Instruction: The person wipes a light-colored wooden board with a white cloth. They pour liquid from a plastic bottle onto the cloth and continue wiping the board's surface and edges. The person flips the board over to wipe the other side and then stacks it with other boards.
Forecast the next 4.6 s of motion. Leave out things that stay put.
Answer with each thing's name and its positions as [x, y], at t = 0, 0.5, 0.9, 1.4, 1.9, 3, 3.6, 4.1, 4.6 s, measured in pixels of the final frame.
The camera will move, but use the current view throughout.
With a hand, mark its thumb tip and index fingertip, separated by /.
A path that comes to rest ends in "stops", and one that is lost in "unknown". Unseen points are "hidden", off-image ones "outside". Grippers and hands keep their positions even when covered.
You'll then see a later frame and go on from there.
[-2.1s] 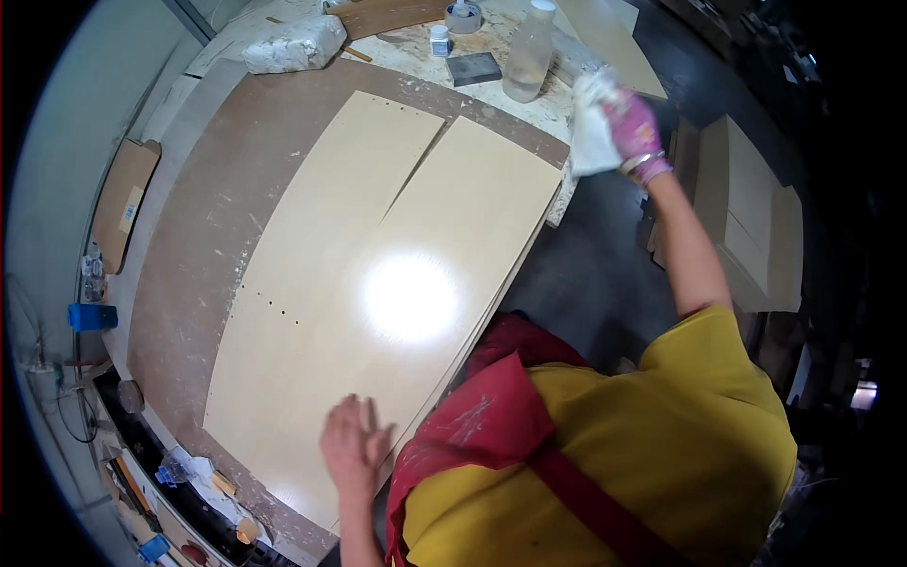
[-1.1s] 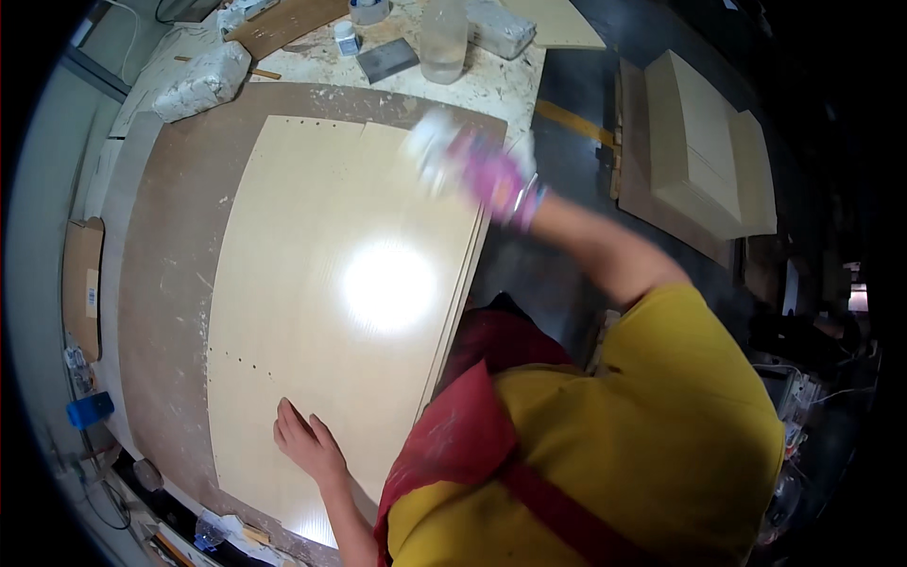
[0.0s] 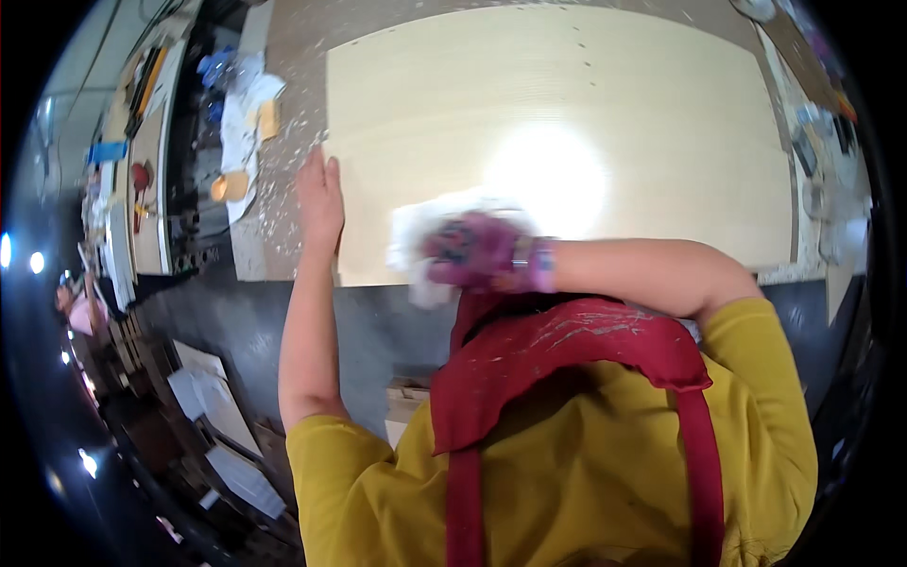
white cloth: [425, 241] [359, 226] [629, 54] [791, 228] [785, 224] [773, 147] [783, 153] [791, 155] [781, 144]
light wooden board with drilled holes: [560, 43] [560, 43] [560, 43] [560, 43] [560, 43] [584, 80] [586, 61] [585, 45] [583, 40]
light wooden board: [560, 177] [568, 159] [541, 173] [560, 183] [569, 198] [593, 196] stops
left hand: [332, 163]/[319, 149] [339, 236]/[337, 220] [307, 228]/[317, 217] [324, 150]/[325, 139] [325, 167]/[320, 154] [310, 104]/[315, 123] [330, 70]/[332, 83] [345, 53]/[349, 69] [334, 38]/[341, 50]
right hand: [455, 284]/[442, 267] [392, 221]/[376, 221] [649, 30]/[643, 23] [798, 218]/[802, 227] [793, 211]/[796, 211] [780, 137]/[778, 138] [784, 144]/[792, 146] [785, 148]/[798, 158] [781, 140]/[788, 143]

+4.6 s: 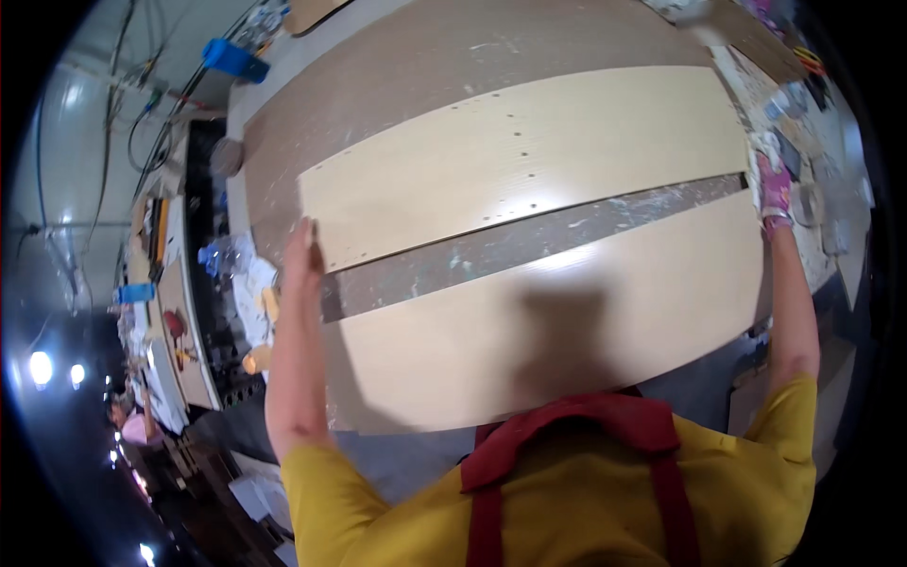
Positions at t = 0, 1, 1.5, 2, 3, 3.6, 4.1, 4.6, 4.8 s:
white cloth: [761, 156] [666, 265] [604, 428] [686, 408] [795, 216] [741, 238] [662, 213] [695, 255] [532, 330]
light wooden board with drilled holes: [527, 149] [610, 174] [565, 328] [564, 378] [596, 328] [527, 341] [511, 360] [516, 357] [507, 356]
left hand: [304, 218]/[315, 221] [237, 316]/[247, 296] [273, 361]/[264, 344] [278, 350]/[269, 335] [441, 309]/[434, 278] [359, 315]/[350, 295] stops
right hand: [760, 153]/[769, 149] [678, 208]/[667, 215] [625, 387]/[607, 393] [680, 398]/[674, 374] [779, 201]/[784, 195] [724, 261]/[738, 240] [657, 243]/[669, 217] [690, 281]/[699, 257] [532, 370]/[520, 349]

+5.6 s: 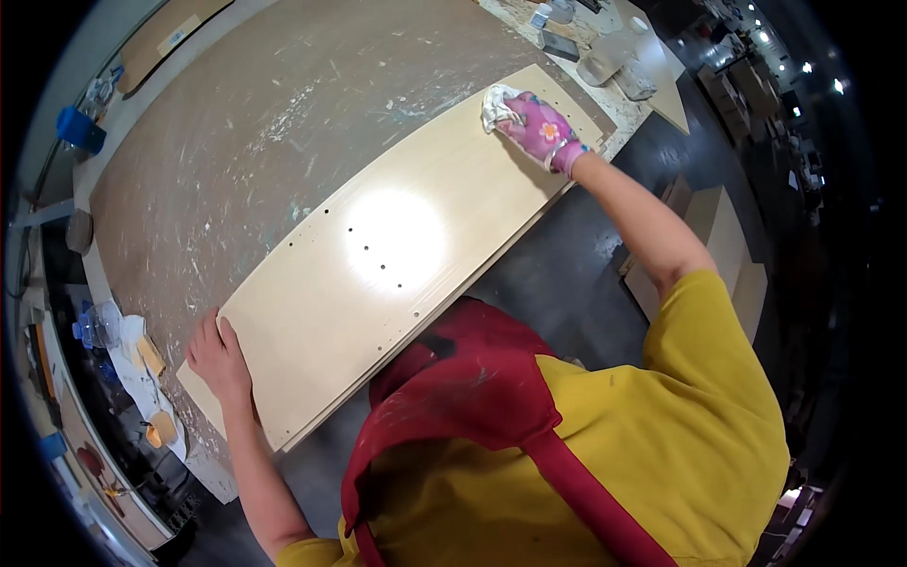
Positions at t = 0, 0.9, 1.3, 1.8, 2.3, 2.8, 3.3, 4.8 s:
white cloth: [500, 109] [622, 10] [625, 24] [604, 36] [551, 88] [543, 85] [581, 110] [458, 122]
clear plastic bottle: [609, 54] [609, 54] [620, 56] [556, 32] [525, 30] [523, 41] outside [456, 2]
light wooden board with drilled holes: [390, 248] [474, 178] [463, 167] [463, 167] [463, 167] [463, 167] [463, 167] [389, 237]
left hand: [224, 323]/[213, 311] [492, 138]/[492, 121] [490, 111]/[482, 94] [543, 52]/[557, 0] [504, 20]/[527, 14] [491, 47]/[516, 22] outside [330, 219]/[308, 203]
right hand: [503, 126]/[505, 105] [628, 26]/[630, 8] [632, 40]/[627, 11] [616, 26]/[599, 20] [571, 70]/[544, 64] [563, 68]/[539, 59] [607, 102]/[584, 97] [469, 141]/[462, 124]

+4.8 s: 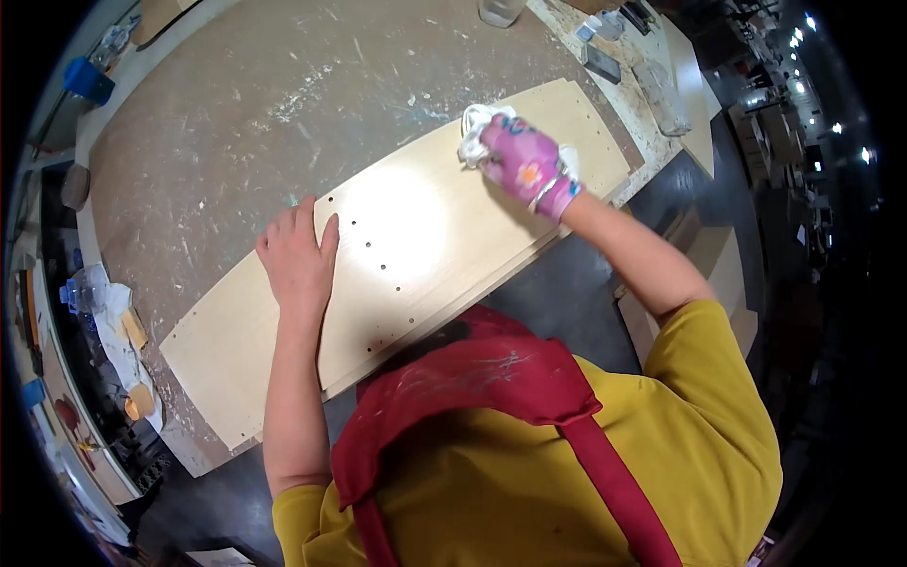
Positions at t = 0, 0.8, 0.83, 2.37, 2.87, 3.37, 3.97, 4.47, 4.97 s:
white cloth: [482, 135] [570, 132] [569, 131] [249, 398] [165, 365] [210, 211] [600, 118] [645, 90] [670, 165]
light wooden board with drilled holes: [390, 248] [387, 247] [387, 247] [337, 265] [320, 300] [340, 284] [380, 246] [373, 197] [423, 226]
left hand: [329, 221]/[308, 199] [280, 240]/[265, 221] [261, 251]/[245, 233] [401, 332]/[378, 290] [387, 330]/[362, 298] [386, 330]/[359, 289] [161, 352]/[170, 350] [83, 388]/[91, 367] [135, 456]/[146, 445]
right hand: [490, 158]/[485, 138] [561, 112]/[561, 106] [559, 115]/[562, 107] [261, 377]/[240, 382] [186, 377]/[172, 371] [188, 201]/[189, 192] [607, 85]/[593, 89] [642, 55]/[621, 50] [676, 133]/[669, 113]

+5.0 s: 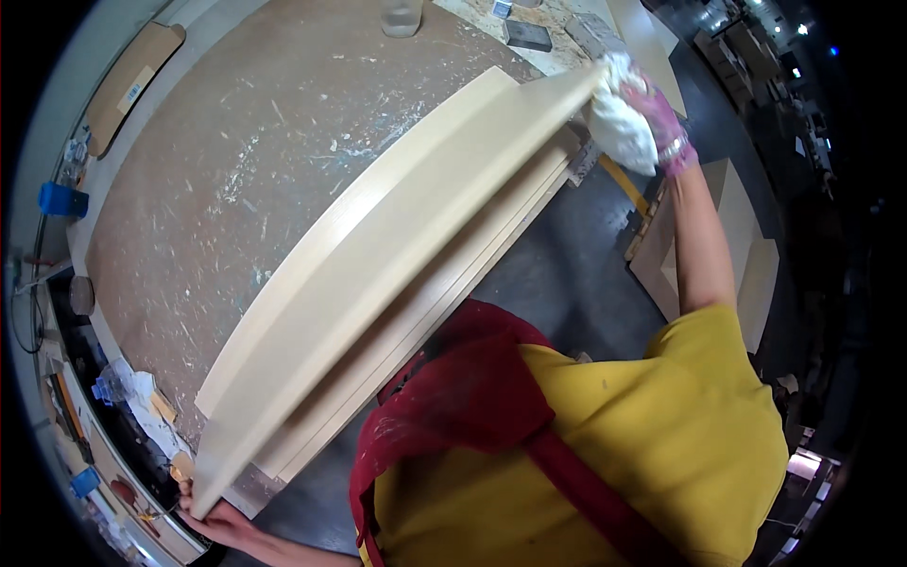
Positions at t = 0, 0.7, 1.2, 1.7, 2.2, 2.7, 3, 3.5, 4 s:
white cloth: [619, 122] [622, 146] [589, 124] [606, 136] [553, 143] [525, 115] [553, 127] [490, 98] [561, 193]
light wooden board with drilled holes: [361, 269] [366, 271] [384, 251] [381, 241] [413, 230] [423, 219] [428, 217] stops
left hand: [184, 511]/[191, 500] [217, 401]/[191, 389] [321, 249]/[300, 220] [322, 254]/[301, 224] [450, 132]/[429, 97] [450, 136]/[434, 100] [452, 133]/[435, 98] [452, 131]/[438, 98] [443, 127]/[439, 99]
right hand: [614, 84]/[604, 65] [607, 139]/[611, 113] [577, 110]/[571, 101] [598, 117]/[596, 110] [551, 150]/[544, 121] [518, 130]/[507, 109] [553, 146]/[546, 126] [490, 107]/[486, 94] [562, 195]/[543, 179]

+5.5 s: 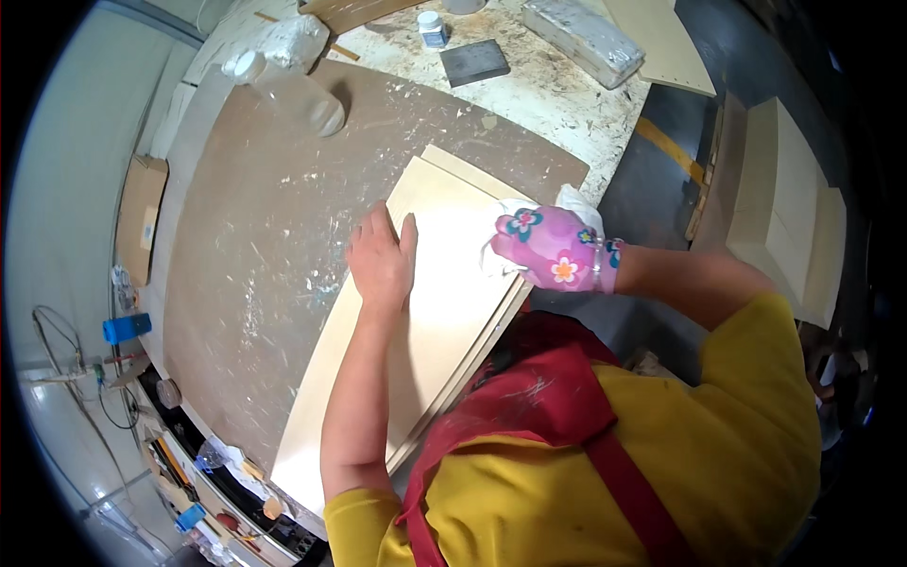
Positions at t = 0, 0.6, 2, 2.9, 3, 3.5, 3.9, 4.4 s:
white cloth: [510, 241] [589, 299] [304, 492] [262, 388] [317, 253] [575, 142] [478, 170] [499, 106]
light wooden board with drilled holes: [400, 319] [401, 335] [374, 340] [429, 303] [429, 303] [429, 303] [421, 311] [417, 316]
left hand: [409, 221]/[382, 207] [367, 233]/[352, 214] [342, 440]/[314, 429] [368, 431]/[335, 413] [364, 434]/[328, 418] [376, 291]/[343, 263] [401, 278]/[374, 244] [394, 276]/[369, 244]
right hand: [510, 254]/[489, 236] [571, 289]/[558, 271] [307, 484]/[294, 488] [245, 389]/[234, 369] [272, 235]/[273, 205] [570, 125]/[569, 88] [494, 197]/[471, 172] [477, 78]/[477, 70]

